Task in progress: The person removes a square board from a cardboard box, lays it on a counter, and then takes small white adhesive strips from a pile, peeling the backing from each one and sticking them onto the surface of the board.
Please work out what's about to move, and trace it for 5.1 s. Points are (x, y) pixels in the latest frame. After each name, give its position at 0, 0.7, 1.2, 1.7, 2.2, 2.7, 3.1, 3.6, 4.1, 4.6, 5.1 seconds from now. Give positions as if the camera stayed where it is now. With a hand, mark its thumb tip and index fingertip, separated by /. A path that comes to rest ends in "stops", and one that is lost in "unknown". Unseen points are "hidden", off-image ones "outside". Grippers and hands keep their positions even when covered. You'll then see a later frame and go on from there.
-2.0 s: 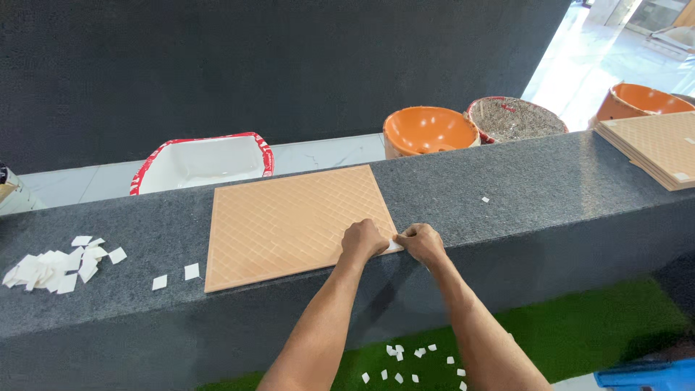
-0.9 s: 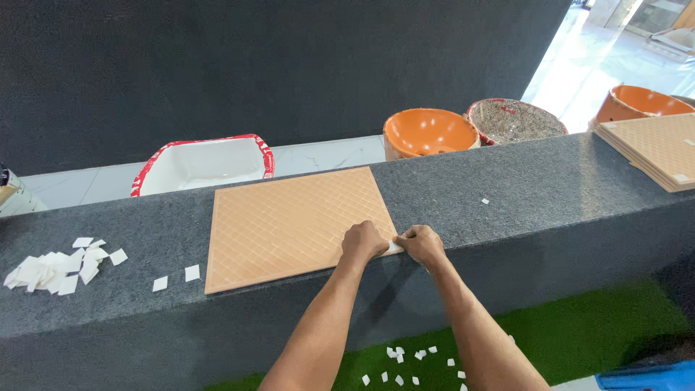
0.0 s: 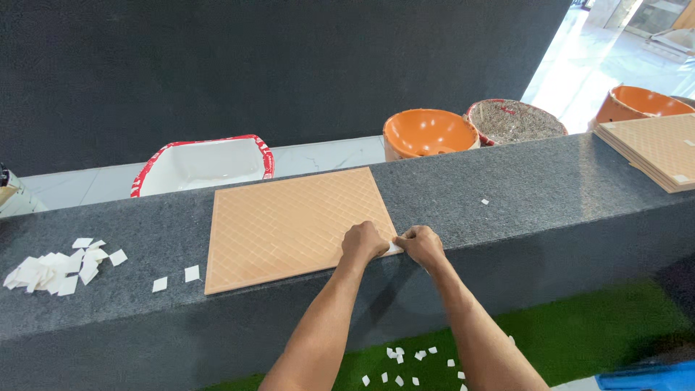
left hand: (380, 244)/(375, 243) (380, 243)/(373, 239) (380, 245)/(374, 240) (378, 248)/(376, 242) (378, 246)/(374, 241) (382, 241)/(372, 238) (386, 242)/(374, 240) (380, 241)/(374, 243) (381, 243)/(373, 245) (389, 249)/(377, 243) (395, 252)/(378, 242)

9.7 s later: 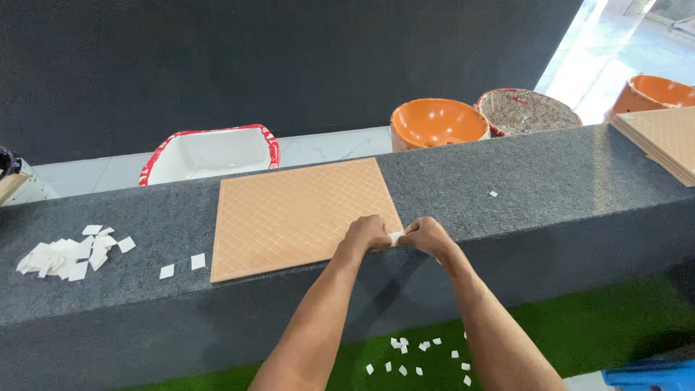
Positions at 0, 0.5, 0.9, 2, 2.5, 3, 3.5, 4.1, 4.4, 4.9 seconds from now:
right hand: (393, 242)/(403, 240) (388, 242)/(404, 241) (387, 242)/(406, 241) (411, 250)/(411, 241) (391, 236)/(407, 238) (396, 241)/(405, 240) (401, 243)/(403, 237) (406, 241)/(407, 235) (402, 234)/(405, 232) (400, 232)/(409, 238)

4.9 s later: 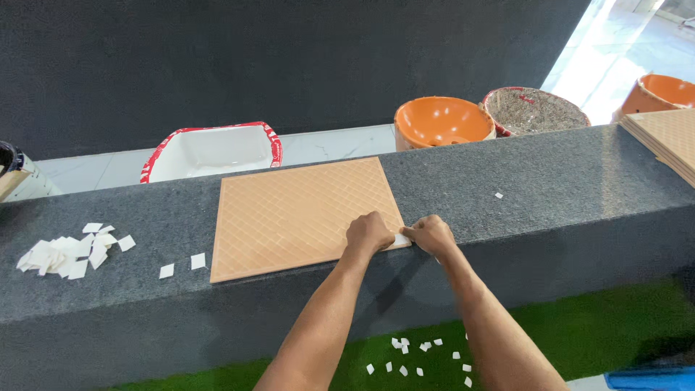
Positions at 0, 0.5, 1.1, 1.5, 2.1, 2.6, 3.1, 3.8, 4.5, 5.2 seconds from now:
white adhesive square: hidden hidden hidden hidden hidden hidden hidden hidden (136, 238) (118, 243)
left hand: (388, 233)/(379, 229) (389, 234)/(378, 226) (393, 238)/(384, 233) (399, 242)/(383, 231) (402, 245)/(384, 233) (394, 238)/(384, 231) (331, 224)/(333, 215) (154, 238)/(158, 223) (111, 259)/(108, 242) (111, 248)/(112, 242)
right hand: (401, 231)/(410, 237) (400, 234)/(408, 238) (397, 239)/(407, 239) (396, 242)/(404, 241) (404, 242)/(403, 238) (397, 231)/(403, 234) (330, 216)/(335, 210) (156, 226)/(162, 218) (132, 242)/(137, 234) (120, 243)/(125, 238)

